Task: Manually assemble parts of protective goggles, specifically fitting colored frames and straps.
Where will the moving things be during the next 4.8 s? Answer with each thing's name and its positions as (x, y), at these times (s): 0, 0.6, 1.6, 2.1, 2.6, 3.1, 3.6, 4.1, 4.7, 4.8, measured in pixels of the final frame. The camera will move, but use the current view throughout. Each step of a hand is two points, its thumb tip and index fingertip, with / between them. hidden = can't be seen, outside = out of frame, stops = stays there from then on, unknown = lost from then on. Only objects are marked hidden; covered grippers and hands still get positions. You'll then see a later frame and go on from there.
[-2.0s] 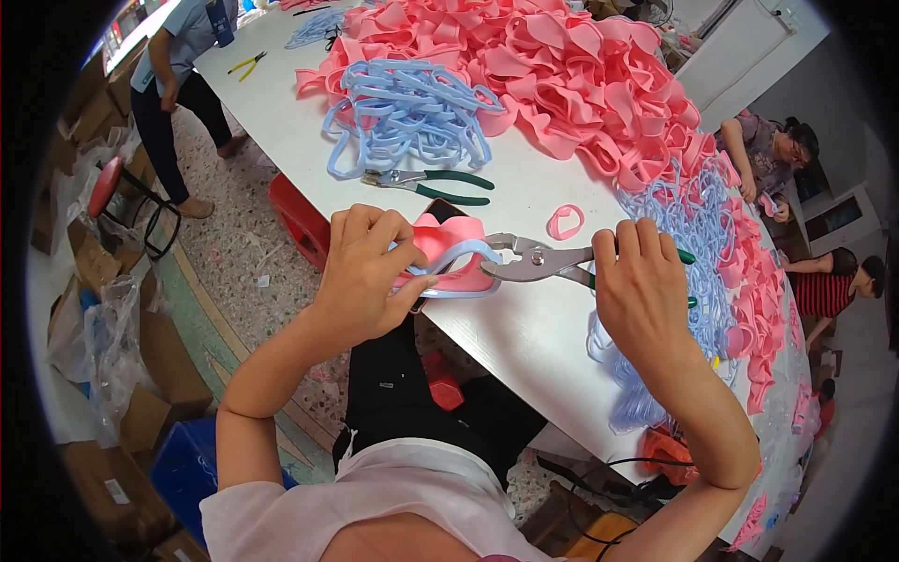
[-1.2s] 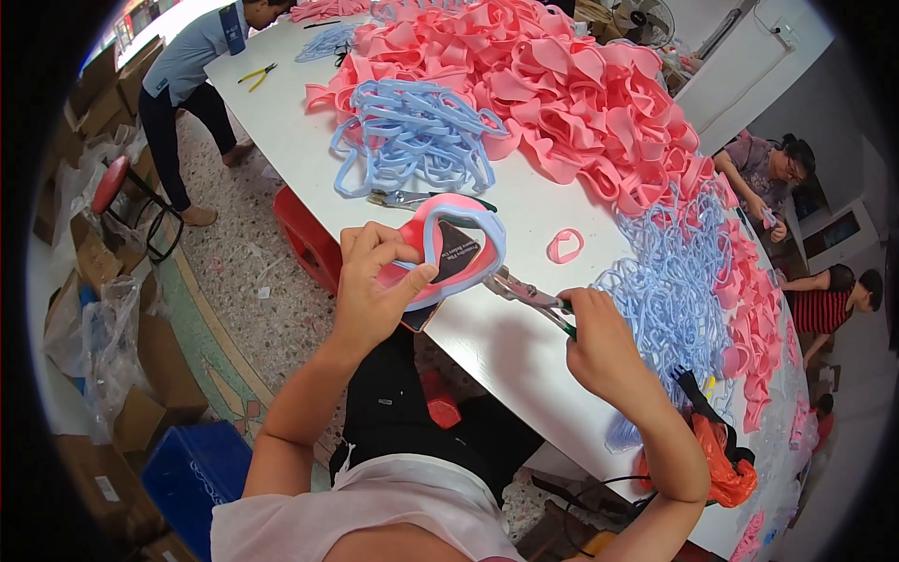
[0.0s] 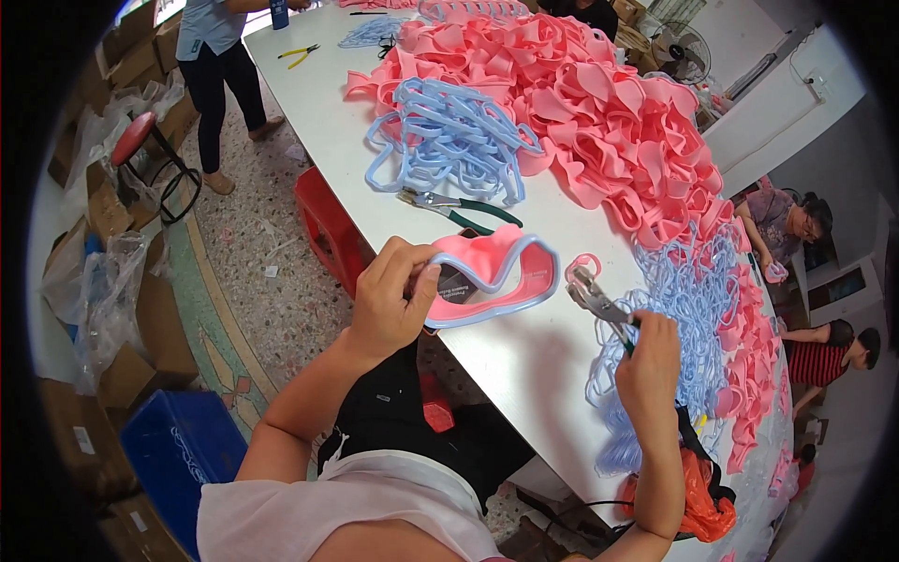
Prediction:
assembled pink and blue goggles: (485, 277) (502, 325) (493, 352) (535, 331) (511, 334) (530, 281) (528, 282) (530, 278) (539, 285) (540, 284)
shiny green-handled pliers: (608, 312) (564, 330) (542, 349) stops
left hand: (437, 268)/(435, 252) (470, 311)/(475, 295) (487, 308)/(502, 298) (500, 293)/(509, 266) (504, 315)/(524, 292) (526, 329)/(525, 307) (519, 320)/(521, 313) (525, 334)/(528, 329) (495, 256)/(488, 214) (495, 263)/(493, 224)
right hand: (631, 345)/(631, 320) (596, 327)/(601, 322) (513, 335)/(514, 330) (579, 357)/(546, 321) (568, 334)/(563, 305) (557, 332)/(581, 309) (547, 341)/(576, 317) (545, 337)/(578, 314) (575, 341)/(593, 316) (578, 337)/(592, 307)

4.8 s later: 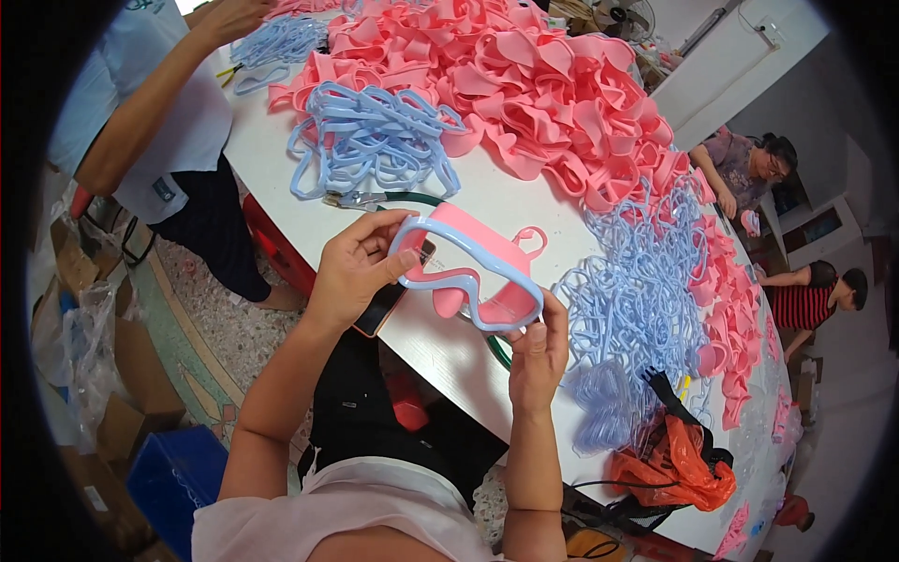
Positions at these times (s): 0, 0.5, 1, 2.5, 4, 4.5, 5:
light blue goggle frame: hidden hidden hidden (483, 146) (405, 308) (459, 332) (463, 309)
pink silicone goggle skirt: hidden hidden hidden hidden (480, 278) (470, 303) (470, 303)
left hand: (414, 257)/(410, 215) (411, 267)/(408, 229) (350, 333)/(351, 338) (346, 339)/(367, 334) (324, 281)/(356, 275) (407, 289)/(426, 286) (447, 272)/(446, 253)
right hand: (518, 322)/(533, 287) (525, 326)/(545, 287) (713, 322)/(721, 310) (527, 147)/(520, 142) (520, 315)/(513, 300) (504, 366)/(528, 338) (496, 331)/(516, 310)

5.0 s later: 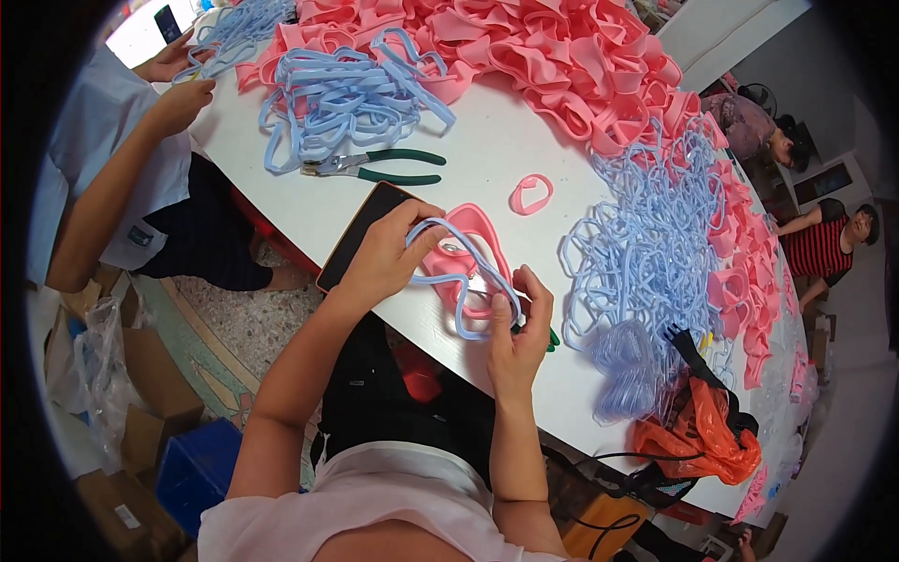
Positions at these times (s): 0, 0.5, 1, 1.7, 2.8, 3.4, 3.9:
light blue goggle frame: (464, 273) (453, 297) (458, 310) (464, 328) (473, 331) (477, 333) (474, 325)
pink silicone goggle skirt: (468, 260) (445, 296) (456, 316) (462, 331) (476, 335) (482, 346) (474, 335)
left hand: (442, 233)/(440, 211) (429, 276)/(425, 255) (435, 285)/(432, 258) (436, 284)/(441, 280) (416, 285)/(433, 270) (429, 295)/(446, 282) (410, 287)/(434, 270)
right hand: (502, 295)/(524, 270) (494, 302)/(505, 269) (504, 329)/(509, 286) (501, 334)/(522, 300) (519, 371)/(522, 333) (518, 366)/(482, 327) (546, 355)/(519, 320)

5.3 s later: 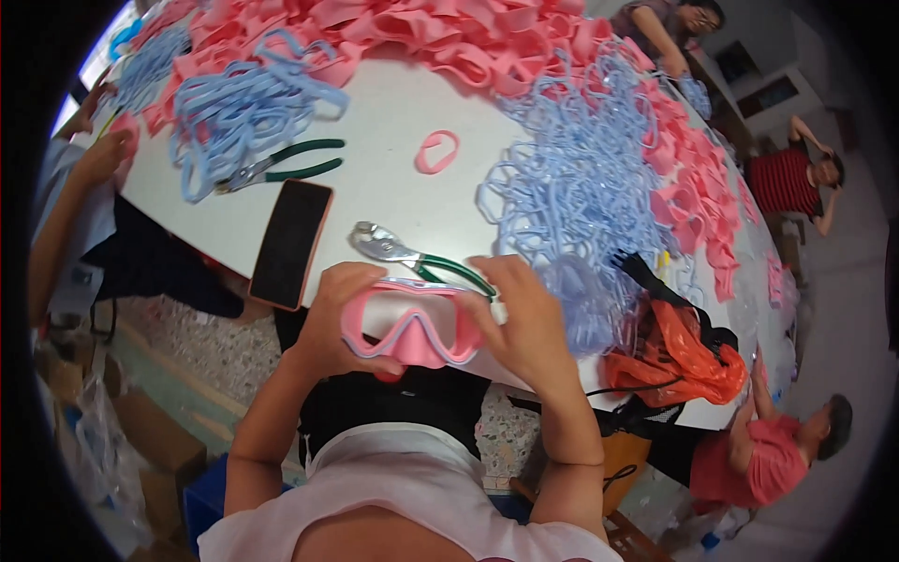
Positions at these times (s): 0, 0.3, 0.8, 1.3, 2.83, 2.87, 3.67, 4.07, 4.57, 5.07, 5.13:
light blue goggle frame: (413, 318) (415, 302) (407, 305) (393, 302) (386, 296) (386, 296) (408, 298) (421, 298) (424, 304) stops
pink silicone goggle skirt: (413, 326) (415, 308) (405, 311) (392, 307) (384, 302) (384, 302) (408, 304) (422, 306) (425, 312) stops
clear goggle lens: hidden hidden hidden hidden hidden hidden (591, 291) (456, 290) (421, 307) stops
left hand: (403, 374)/(378, 273) (399, 359)/(363, 253) (393, 356)/(360, 260) (376, 353)/(347, 258) (369, 344)/(339, 252) (370, 344)/(340, 253) unknown
right hand: (479, 294)/(492, 270) (594, 307)/(616, 286) (621, 299)/(648, 322) (620, 304)/(645, 303) (609, 319)/(601, 282) (608, 314)/(601, 281) (602, 278)/(621, 263) (493, 301)/(490, 267) (453, 326)/(443, 291) (472, 325)/(460, 292) (470, 325)/(454, 294)

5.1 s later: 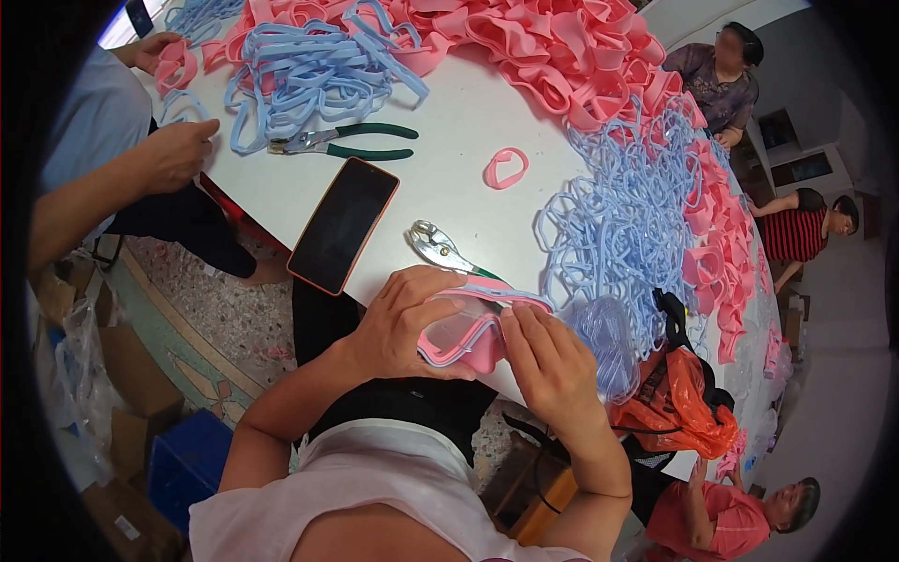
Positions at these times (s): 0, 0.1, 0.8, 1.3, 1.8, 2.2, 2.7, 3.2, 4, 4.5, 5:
light blue goggle frame: (478, 318) (477, 318) (484, 324) (484, 324) (490, 349) (474, 380) (434, 300) (405, 294) (412, 314) (415, 272) (407, 230)
pink silicone goggle skirt: (478, 326) (477, 326) (484, 332) (484, 331) (490, 357) (475, 386) (433, 306) (404, 301) (414, 317) (415, 272) (408, 233)
clear goggle lens: (475, 323) (474, 323) (482, 326) (481, 324) (490, 342) (469, 367) (436, 295) (409, 288) (410, 304) (414, 264) (407, 222)
left hand: (474, 375)/(458, 304) (474, 374)/(457, 301) (478, 379)/(459, 316) (477, 384)/(458, 322) (475, 387)/(462, 348) (451, 414)/(442, 372) (412, 303)/(430, 263) (408, 298)/(399, 282) (379, 325)/(391, 263) (370, 281)/(366, 230) (357, 232)/(347, 194)
right hand: (513, 345)/(511, 312) (513, 345)/(507, 313) (507, 352)/(494, 319) (509, 345)/(493, 320) (509, 344)/(513, 303) (494, 372)/(495, 340) (461, 308)/(472, 287) (432, 288)/(437, 273) (443, 323)/(457, 297) (483, 287)/(498, 272) (478, 246)/(482, 214)

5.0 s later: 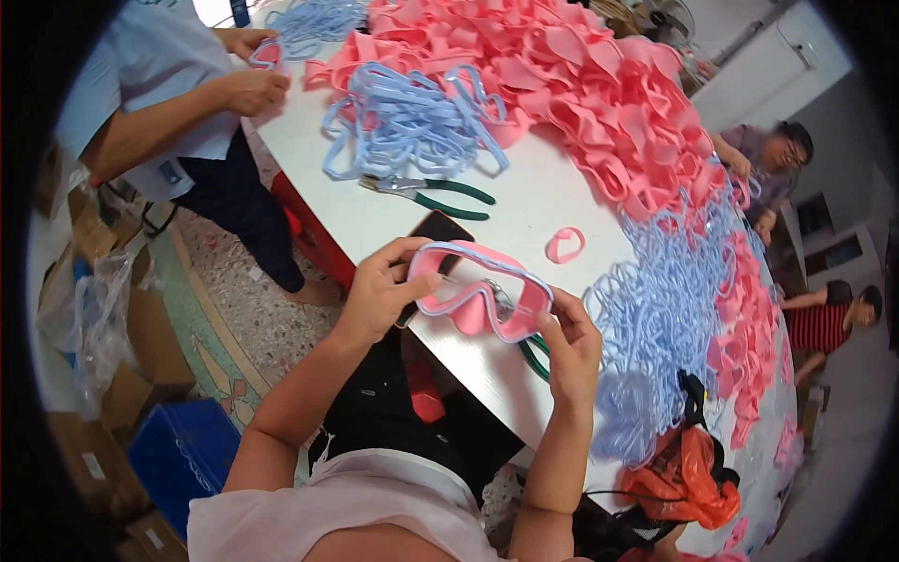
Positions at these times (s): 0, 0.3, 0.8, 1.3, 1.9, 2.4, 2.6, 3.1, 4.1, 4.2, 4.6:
light blue goggle frame: (480, 288) (485, 293) (481, 312) (474, 315) (494, 305) (486, 317) (482, 328) (495, 315) (491, 354) (488, 358) (469, 334)
pink silicone goggle skirt: (480, 291) (485, 296) (481, 316) (474, 318) (492, 310) (484, 322) (481, 332) (495, 318) (492, 357) (490, 361) (471, 339)
clear goggle lens: (482, 281) (487, 286) (483, 305) (476, 307) (498, 299) (492, 312) (488, 321) (497, 309) (492, 344) (490, 348) (471, 328)
left hand: (437, 280)/(432, 245) (445, 286)/(439, 251) (450, 363)/(468, 300) (451, 344)/(460, 305) (437, 294)/(469, 266) (486, 321)/(487, 311) (481, 331)/(484, 320) (457, 294)/(461, 240) (453, 392)/(485, 338) (451, 395)/(487, 353) (450, 385)/(458, 323)
right hand: (538, 314)/(545, 287) (537, 316)/(543, 294) (550, 324)/(547, 297) (538, 319)/(544, 283) (527, 300)/(529, 291) (511, 312)/(521, 303) (509, 317)/(518, 311) (522, 313)/(536, 306) (545, 363)/(554, 337) (546, 365)/(553, 340) (593, 335)/(580, 309)

